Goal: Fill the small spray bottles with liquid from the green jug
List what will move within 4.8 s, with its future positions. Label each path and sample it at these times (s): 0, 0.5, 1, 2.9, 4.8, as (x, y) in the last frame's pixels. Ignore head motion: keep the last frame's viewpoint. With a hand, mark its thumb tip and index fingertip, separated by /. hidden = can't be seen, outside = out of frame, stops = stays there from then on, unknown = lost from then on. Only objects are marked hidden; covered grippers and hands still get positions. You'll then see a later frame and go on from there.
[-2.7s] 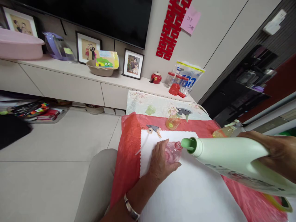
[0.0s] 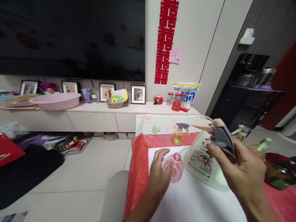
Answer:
grey and peach trigger spray head: hidden (180, 148) (177, 149) hidden (179, 155)
left hand: (169, 163)/(170, 151) (178, 164)/(177, 152) (178, 161)/(176, 153) unknown

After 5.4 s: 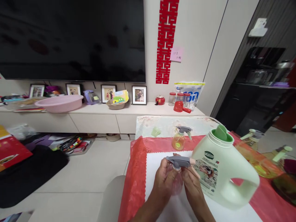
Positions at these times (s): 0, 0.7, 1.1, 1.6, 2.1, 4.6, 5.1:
pink translucent spray bottle: (176, 183) (175, 183) (175, 184) (174, 183) (173, 184) (171, 186) (172, 180)
grey and peach trigger spray head: (179, 162) (182, 164) (181, 163) (181, 162) (181, 163) (181, 164) (186, 160)
left hand: (179, 167)/(179, 161) (177, 168)/(175, 166) (172, 165)/(175, 163) (174, 165)/(176, 163) (176, 165)/(177, 163) (173, 164)/(172, 160) (182, 200)/(172, 161)
right hand: (183, 170)/(175, 160) (179, 169)/(176, 162) (174, 169)/(176, 164) (177, 170)/(176, 165) (178, 171)/(175, 163) unknown

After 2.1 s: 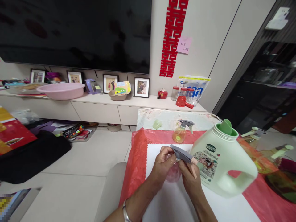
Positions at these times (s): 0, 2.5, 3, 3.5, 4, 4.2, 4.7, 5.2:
pink translucent spray bottle: (173, 171) (171, 173) (173, 169) (174, 170) (185, 168) (197, 190) (204, 208) outside
grey and peach trigger spray head: (182, 154) (182, 154) (188, 152) (190, 132) (212, 134) (245, 145) (253, 172) outside
left hand: (177, 155)/(178, 154) (174, 154)/(173, 150) (180, 186)/(173, 152) (183, 186)/(177, 145) (200, 195)/(177, 141) outside/(192, 156) outside/(193, 172) outside/(217, 203)

